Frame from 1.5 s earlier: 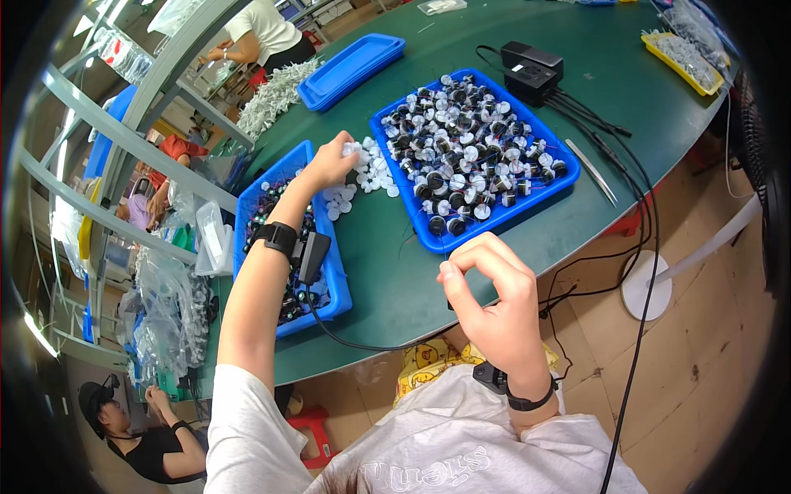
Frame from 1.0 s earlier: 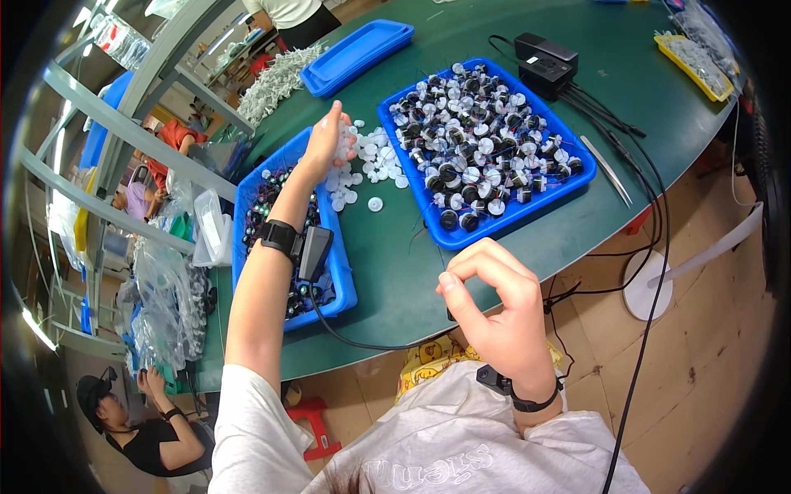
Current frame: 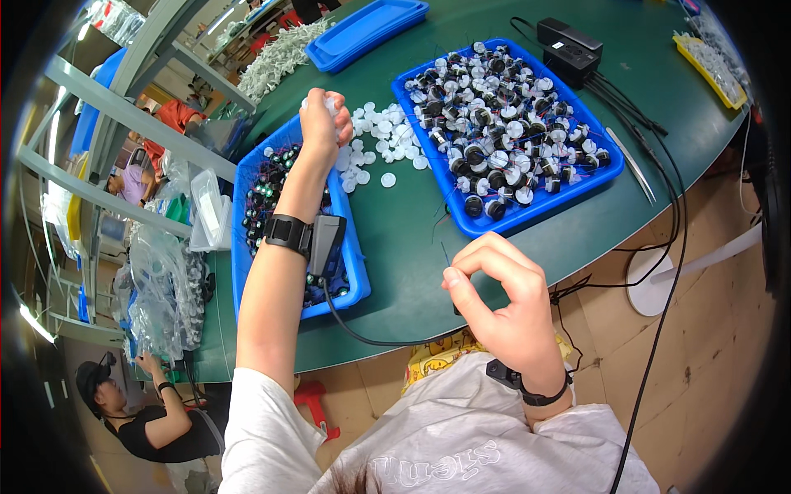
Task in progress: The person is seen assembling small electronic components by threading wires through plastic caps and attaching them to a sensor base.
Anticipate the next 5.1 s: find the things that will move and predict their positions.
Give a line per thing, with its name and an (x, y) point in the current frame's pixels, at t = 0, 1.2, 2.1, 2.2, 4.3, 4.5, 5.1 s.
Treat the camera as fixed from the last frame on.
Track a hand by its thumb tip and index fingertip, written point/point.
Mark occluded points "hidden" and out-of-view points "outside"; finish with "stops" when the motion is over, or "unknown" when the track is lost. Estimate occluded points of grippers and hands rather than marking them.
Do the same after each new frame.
black round sensor with wires: (456, 309) hidden (439, 345) (441, 350) (477, 288) (476, 290) (451, 245)
white plastic cap: hidden hidden hidden hidden (421, 170) (430, 172) (428, 198)
handful of white plastic caps: (334, 115) (334, 114) (375, 124) (377, 124) hidden hidden hidden
left hand: (326, 89)/(338, 105) (319, 85)/(340, 96) (381, 109)/(386, 120) (385, 112)/(387, 123) (428, 195)/(441, 154) (426, 202)/(437, 155) (412, 185)/(443, 181)
right hand: (456, 274)/(462, 282) outside (442, 367)/(454, 375) (444, 364)/(454, 373) (472, 258)/(471, 267) (468, 262)/(469, 271) (454, 261)/(459, 287)

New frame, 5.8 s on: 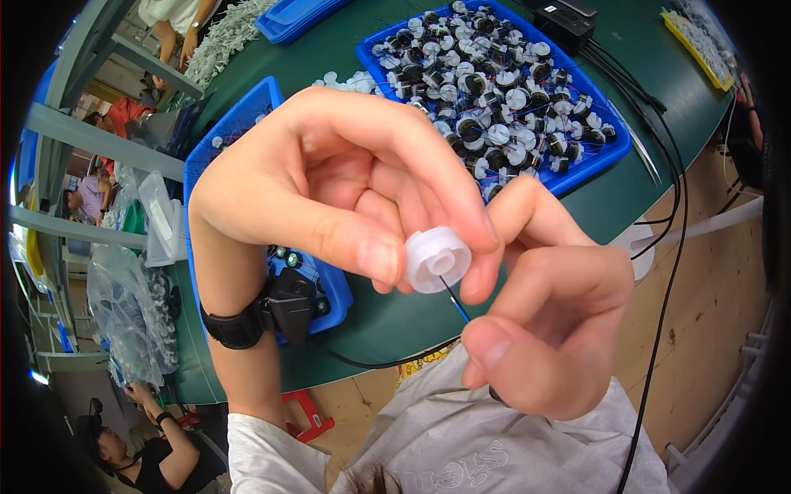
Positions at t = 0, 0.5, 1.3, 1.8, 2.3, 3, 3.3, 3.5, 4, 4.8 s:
black round sensor with wires: (462, 312) (458, 323) (454, 311) (450, 302) (445, 289) (451, 319) (449, 331) (451, 335) (454, 325) (459, 350)
white plastic cap: (436, 259) (431, 269) (434, 269) (431, 274) (429, 266) (427, 289) (422, 300) (423, 306) (427, 304) (427, 283)
left hand: (398, 275)/(449, 218) (387, 301)/(450, 234) (387, 313)/(447, 229) (383, 321)/(449, 235) (383, 311)/(442, 228) (377, 330)/(439, 250) (370, 338)/(438, 259) (365, 349)/(440, 265) (373, 351)/(439, 264) (380, 335)/(444, 246)
right hand: (465, 350)/(486, 377) (458, 361)/(480, 384) (449, 353)/(466, 367) (454, 338)/(459, 347) (445, 327)/(457, 341) (437, 361)/(469, 356) (439, 371)/(472, 365) (436, 376)/(474, 369) (443, 360)/(481, 365) (441, 323)/(454, 329)

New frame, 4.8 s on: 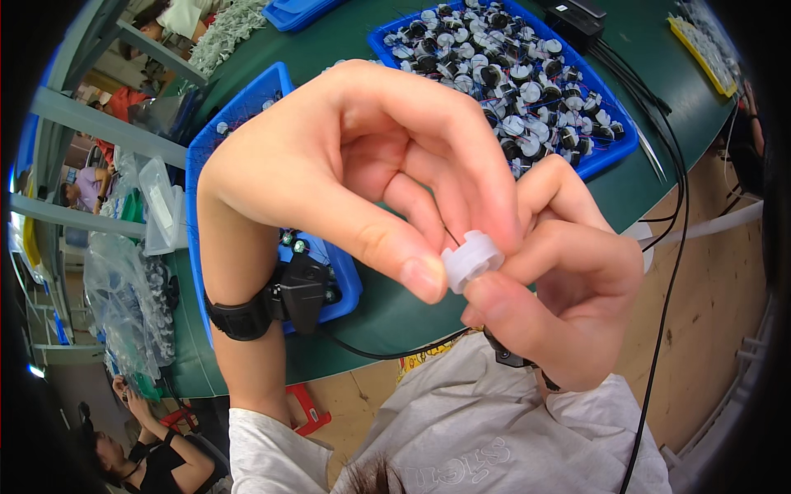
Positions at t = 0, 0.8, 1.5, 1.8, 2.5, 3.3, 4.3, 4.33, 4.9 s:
black round sensor with wires: (492, 336) (539, 294) (531, 298) (556, 272) (505, 277) (496, 275) (578, 245) stops
white plastic cap: (471, 262) (480, 208) (464, 200) (472, 196) (485, 222) (475, 247) (481, 198) (481, 198) (478, 203)
left hand: (421, 319)/(485, 224) (430, 280)/(486, 159) (411, 249)/(465, 142) (423, 250)/(475, 138) (426, 277)/(489, 179) (422, 302)/(488, 200) (442, 256)/(486, 162) (441, 255)/(484, 161) (440, 261)/(476, 159)
right hand: (475, 308)/(486, 315) (502, 316)/(492, 310) (542, 270)/(535, 245) (520, 276)/(532, 250) (513, 298)/(508, 286) (516, 293)/(507, 279) (514, 214)/(545, 196) (513, 214)/(544, 198) (515, 214)/(547, 202)

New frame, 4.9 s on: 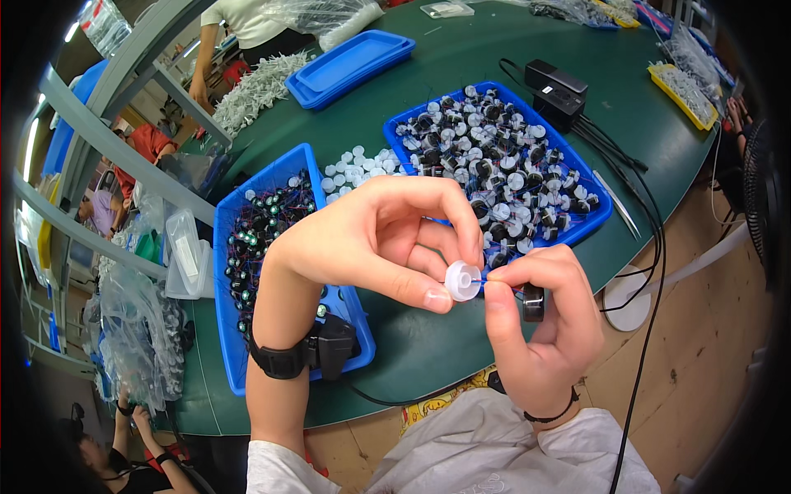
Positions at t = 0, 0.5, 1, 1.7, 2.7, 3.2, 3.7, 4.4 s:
black round sensor with wires: (531, 303) (530, 304) (526, 311) (526, 322) (523, 322) (520, 318) (512, 317) (513, 311)
white plastic cap: (462, 280) (461, 285) (458, 285) (460, 292) (467, 293) (465, 300) (464, 303) (469, 285)
left hand: (439, 315)/(462, 253) (438, 324)/(458, 257) (434, 326)/(455, 254) (434, 334)/(456, 262) (441, 323)/(466, 271) (440, 332)/(465, 273) (442, 333)/(470, 280) (444, 319)/(468, 261)
right hand: (488, 286)/(506, 277) (483, 286)/(503, 277) (478, 293)/(501, 280) (478, 301)/(499, 292) (476, 314)/(496, 291) (488, 309)/(503, 302) (478, 308)/(491, 298) (502, 324)/(516, 292)

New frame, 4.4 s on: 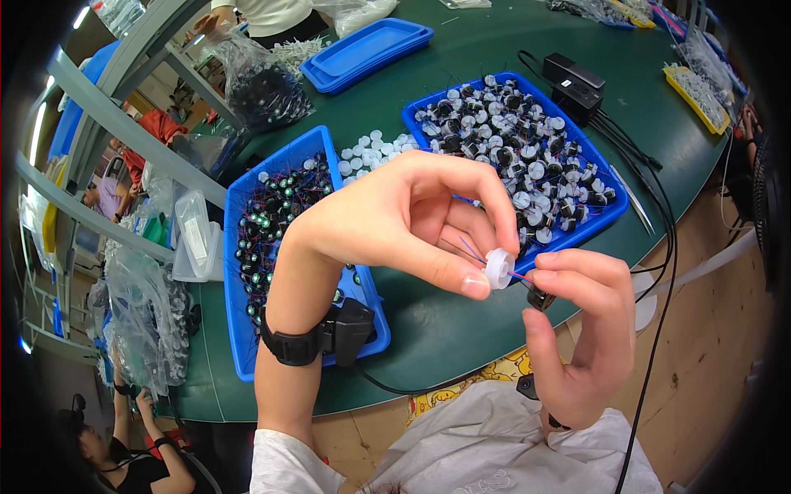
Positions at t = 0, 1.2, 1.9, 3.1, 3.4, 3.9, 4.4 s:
black round sensor with wires: (540, 296) (523, 294) (519, 292) (526, 282) (513, 309) (492, 299) (494, 285)
left hand: (472, 303)/(498, 243) (466, 311)/(496, 252) (467, 309)/(493, 248) (476, 298)/(507, 236) (479, 313)/(505, 248) (476, 322)/(501, 263) (474, 321)/(492, 249)
right hand: (527, 310)/(547, 275) (508, 313)/(542, 271) (501, 312)/(532, 264) (500, 308)/(527, 250) (495, 316)/(522, 281) (484, 306)/(496, 276) (481, 301)/(516, 267)

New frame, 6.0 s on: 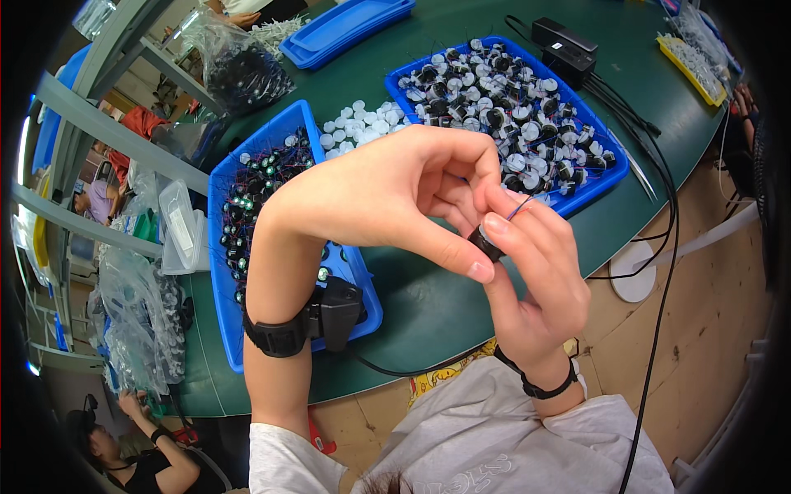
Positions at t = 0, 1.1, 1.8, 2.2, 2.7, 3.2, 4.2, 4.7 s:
black round sensor with wires: (487, 243) (499, 247) (491, 250) (505, 252) (544, 343) (565, 382) (161, 299) (177, 231)
white plastic cap: hidden (507, 235) hidden hidden (550, 327) (572, 367) (151, 275) (170, 207)
left hand: (475, 286)/(483, 210) (480, 279)/(488, 221) (475, 280)/(476, 207) (477, 282)/(486, 218) (519, 377)/(561, 304) (543, 405)/(568, 361) (209, 337)/(131, 260) (188, 259)/(137, 209)
right hand: (483, 250)/(493, 214) (486, 254)/(511, 219) (489, 254)/(497, 232) (489, 258)/(510, 229) (523, 335)/(581, 307) (547, 368)/(582, 363) (208, 301)/(97, 289) (211, 204)/(144, 179)

